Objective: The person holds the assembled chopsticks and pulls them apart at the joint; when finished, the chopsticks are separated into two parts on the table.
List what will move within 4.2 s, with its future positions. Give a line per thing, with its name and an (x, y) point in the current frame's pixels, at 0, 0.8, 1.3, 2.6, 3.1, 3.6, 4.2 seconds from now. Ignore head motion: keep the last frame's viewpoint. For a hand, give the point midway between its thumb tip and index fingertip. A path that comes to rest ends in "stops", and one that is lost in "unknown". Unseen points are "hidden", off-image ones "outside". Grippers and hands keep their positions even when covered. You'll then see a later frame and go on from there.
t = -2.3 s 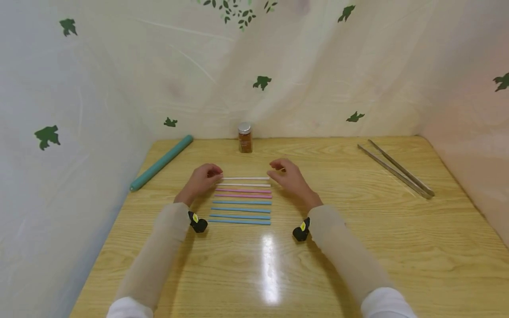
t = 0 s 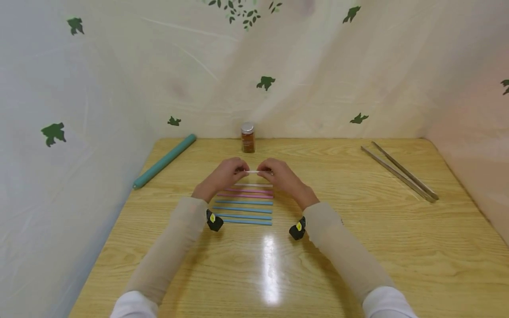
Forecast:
thin white stick half: (241, 171) (243, 168) (195, 168) (280, 154) (283, 154) (286, 156) (289, 156)
thick white stick half: (264, 171) (266, 169) hidden (321, 157) (314, 157) stops
left hand: (249, 173) (250, 169) (204, 168) (283, 154) (286, 156) stops

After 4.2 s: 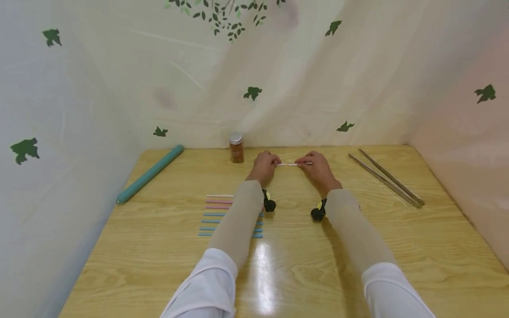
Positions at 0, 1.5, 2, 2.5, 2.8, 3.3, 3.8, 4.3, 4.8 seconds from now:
thin white stick half: (220, 195) (220, 195) (220, 195) (220, 195) (222, 199) (221, 200) (227, 193) stops
left hand: (279, 164) (258, 172) (239, 177) (226, 187) (222, 192) (222, 195) (228, 190) (237, 191) (241, 190)
right hand: (297, 164) (278, 169) (268, 178) (258, 189) (257, 193) (258, 196) (259, 190) (251, 189) (248, 191)

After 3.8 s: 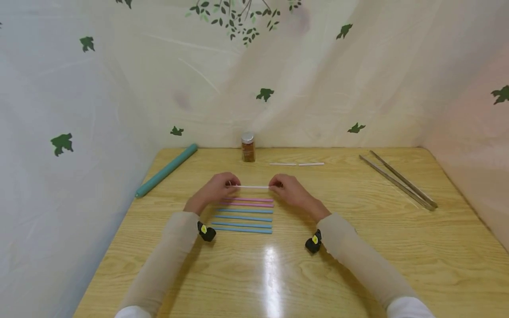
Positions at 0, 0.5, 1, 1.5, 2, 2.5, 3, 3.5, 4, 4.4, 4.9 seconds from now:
thin white stick half: (240, 186) (243, 187) (243, 187) (244, 185) (244, 182) (244, 182) (244, 181) (247, 181) stops
thick white stick half: (265, 187) (265, 187) (266, 187) (266, 186) (267, 182) (269, 182) (270, 181) (270, 182) (271, 182) (274, 180) (276, 181)
left hand: (240, 187) (248, 188) (252, 188) (252, 185) (252, 182) (251, 182) (252, 181) (257, 181) stops
right hand: (270, 188) (262, 186) (259, 189) (261, 187) (263, 183) (264, 183) (266, 182) (263, 182) (266, 182) (268, 182) (271, 182)

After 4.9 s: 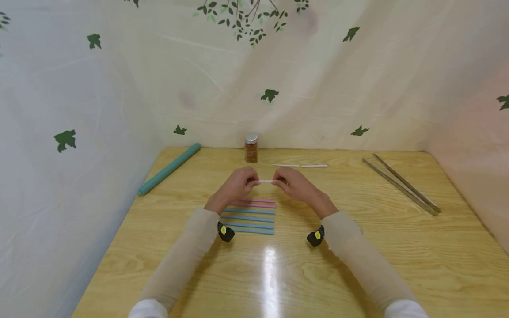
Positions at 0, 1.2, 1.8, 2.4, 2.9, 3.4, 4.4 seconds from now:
thin white stick half: (253, 181) hidden (239, 175) (273, 171) (280, 171) (285, 172) (288, 171)
thick white stick half: (279, 182) hidden (333, 176) (329, 171) (321, 172) (319, 172) (316, 172)

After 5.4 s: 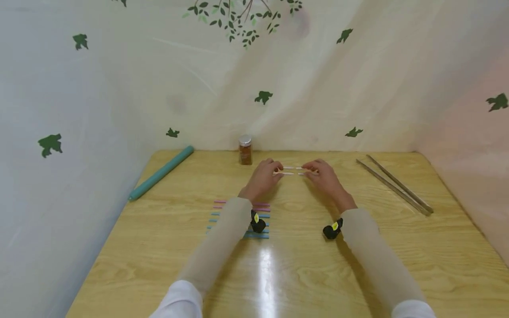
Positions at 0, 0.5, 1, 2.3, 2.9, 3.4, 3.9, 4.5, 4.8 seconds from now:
thin pink stick half: (220, 201) (220, 201) (220, 201) (233, 198) (239, 198) (238, 198) (232, 193) (222, 188) (242, 184)
thick pink stick half: (260, 205) (260, 205) (260, 205) (261, 196) (262, 195) (261, 196) (270, 191) (291, 181) (300, 180)
left hand: (283, 172) (262, 179) (233, 190) (233, 196) (245, 195) (248, 195) (239, 190) (234, 186) (251, 183)
right hand: (304, 171) (287, 179) (270, 194) (268, 197) (260, 193) (256, 196) (267, 191) (284, 182) (295, 181)

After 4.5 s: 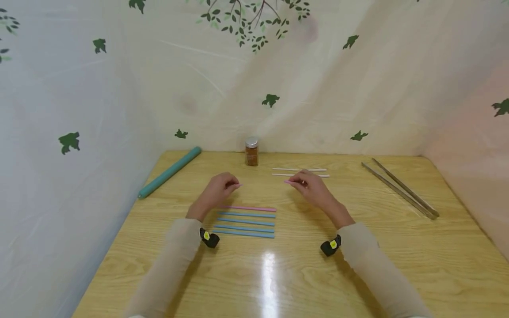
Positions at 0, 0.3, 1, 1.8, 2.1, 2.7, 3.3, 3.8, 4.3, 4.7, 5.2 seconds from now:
thin pink stick half: (231, 185) (250, 183) (275, 180) (285, 181) stops
thick pink stick half: (297, 182) (306, 181) (324, 181) (317, 182) stops
left hand: (240, 186) (257, 184) (279, 180) (288, 182) (290, 181) (292, 181) (292, 180) (283, 178) (248, 187) (234, 202) (233, 206)
right hand: (290, 183) (301, 182) (320, 181) (314, 181) (314, 181) (313, 181) (314, 180) (301, 179) (284, 189) (275, 202) (271, 209)

